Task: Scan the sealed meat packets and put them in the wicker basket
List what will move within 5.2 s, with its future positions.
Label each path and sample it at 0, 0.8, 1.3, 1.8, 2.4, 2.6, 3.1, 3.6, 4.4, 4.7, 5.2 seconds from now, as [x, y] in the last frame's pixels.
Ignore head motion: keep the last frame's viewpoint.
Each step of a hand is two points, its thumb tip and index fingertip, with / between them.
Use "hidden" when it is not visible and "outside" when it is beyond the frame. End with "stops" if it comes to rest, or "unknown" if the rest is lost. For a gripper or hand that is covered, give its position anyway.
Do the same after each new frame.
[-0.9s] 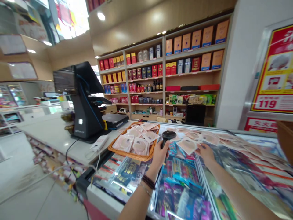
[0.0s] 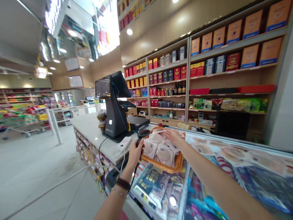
black handheld barcode scanner: [142, 134] [197, 146] [208, 159] [209, 159] [211, 160] [214, 161] [217, 162] [216, 161] [155, 131] [144, 136] [185, 143]
sealed meat packet: hidden hidden [235, 160] [231, 164] [228, 160] [229, 160] [228, 158] [228, 158] [183, 132] [173, 135] hidden
left hand: [145, 137]/[143, 146] [204, 150]/[196, 159] [212, 162]/[206, 172] [215, 164]/[208, 172] [216, 165]/[209, 173] [218, 166]/[211, 174] [223, 170]/[214, 177] [221, 169]/[213, 176] [158, 134]/[155, 142] [148, 139]/[145, 148] [189, 148]/[184, 156]
right hand: [164, 129]/[166, 128] [249, 157]/[258, 160] [232, 165]/[230, 162] [232, 169]/[236, 168] [229, 169]/[236, 168] [234, 165]/[243, 168] [237, 163]/[241, 165] [238, 165]/[242, 165] [189, 132]/[192, 133] [181, 141]/[181, 141] [222, 155]/[221, 157]

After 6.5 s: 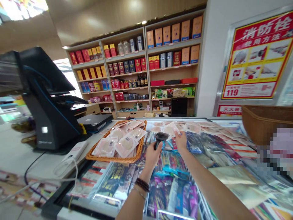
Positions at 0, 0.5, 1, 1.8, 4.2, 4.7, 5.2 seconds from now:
black handheld barcode scanner: [160, 138] [161, 138] [157, 134] [88, 146] hidden [157, 137] [161, 139]
sealed meat packet: [171, 130] [172, 130] [156, 131] [127, 131] hidden hidden hidden
sealed meat packet: hidden hidden hidden hidden [166, 142] [166, 143] [175, 135]
left hand: [164, 140]/[160, 148] [164, 140]/[160, 148] [160, 138]/[157, 145] [91, 148]/[92, 159] unknown

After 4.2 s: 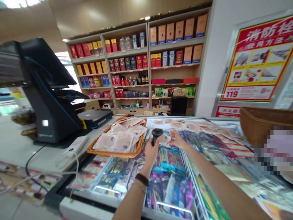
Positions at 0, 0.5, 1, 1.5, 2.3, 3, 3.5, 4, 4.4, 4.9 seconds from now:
black handheld barcode scanner: hidden [157, 135] [161, 136] [167, 138] [167, 139] [163, 136] [114, 124] [108, 131] [139, 125] [161, 135]
sealed meat packet: [165, 139] [166, 141] [175, 133] [175, 130] [177, 131] [176, 135] [142, 122] [135, 126] stops
right hand: [165, 144]/[169, 135] [160, 144]/[163, 138] [176, 131]/[178, 132] [176, 131]/[178, 131] [178, 130]/[179, 132] [176, 131]/[178, 131] [144, 123]/[147, 120] [143, 127]/[144, 126] [173, 125]/[174, 122] [192, 133]/[192, 129]

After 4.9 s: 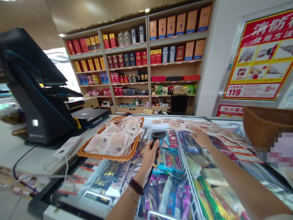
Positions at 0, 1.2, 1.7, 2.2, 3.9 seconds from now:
black handheld barcode scanner: [157, 136] [156, 136] [155, 136] [155, 135] [100, 123]
sealed meat packet: [192, 128] [169, 140] [166, 140] hidden [136, 121]
left hand: [160, 138]/[158, 147] [160, 140]/[157, 147] [158, 139]/[156, 146] [158, 138]/[155, 146] [102, 126]/[104, 136]
right hand: [191, 133]/[191, 129] [168, 143]/[171, 135] [166, 144]/[168, 133] unknown

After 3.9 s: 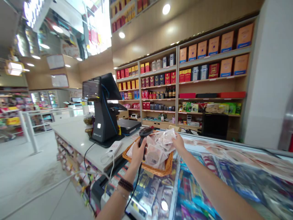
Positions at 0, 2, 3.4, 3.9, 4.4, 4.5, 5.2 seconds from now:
black handheld barcode scanner: [145, 133] [210, 164] [215, 171] [217, 172] [219, 174] [218, 172] [149, 131]
sealed meat packet: hidden hidden hidden hidden [231, 164] [229, 162] [168, 133]
left hand: [147, 136]/[145, 145] [218, 171]/[210, 179] [220, 179]/[210, 183] [221, 181]/[212, 184] [223, 183]/[214, 186] [223, 182]/[214, 184] [153, 134]/[149, 142]

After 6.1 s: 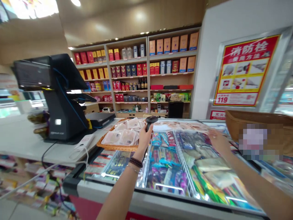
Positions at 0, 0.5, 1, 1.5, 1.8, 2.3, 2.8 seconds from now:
black handheld barcode scanner: [150, 121] [171, 131] [172, 131] [174, 133] [172, 133] stops
sealed meat packet: hidden [225, 178] [191, 154] stops
sealed meat packet: [277, 183] [277, 183] [277, 183] [225, 162] [186, 147] [187, 136] [182, 132]
left hand: [154, 123]/[151, 131] [176, 132]/[171, 140] [176, 133]/[172, 140] [178, 134]/[174, 141] [176, 135]/[172, 141] [173, 132]/[170, 140] [174, 133]/[170, 140]

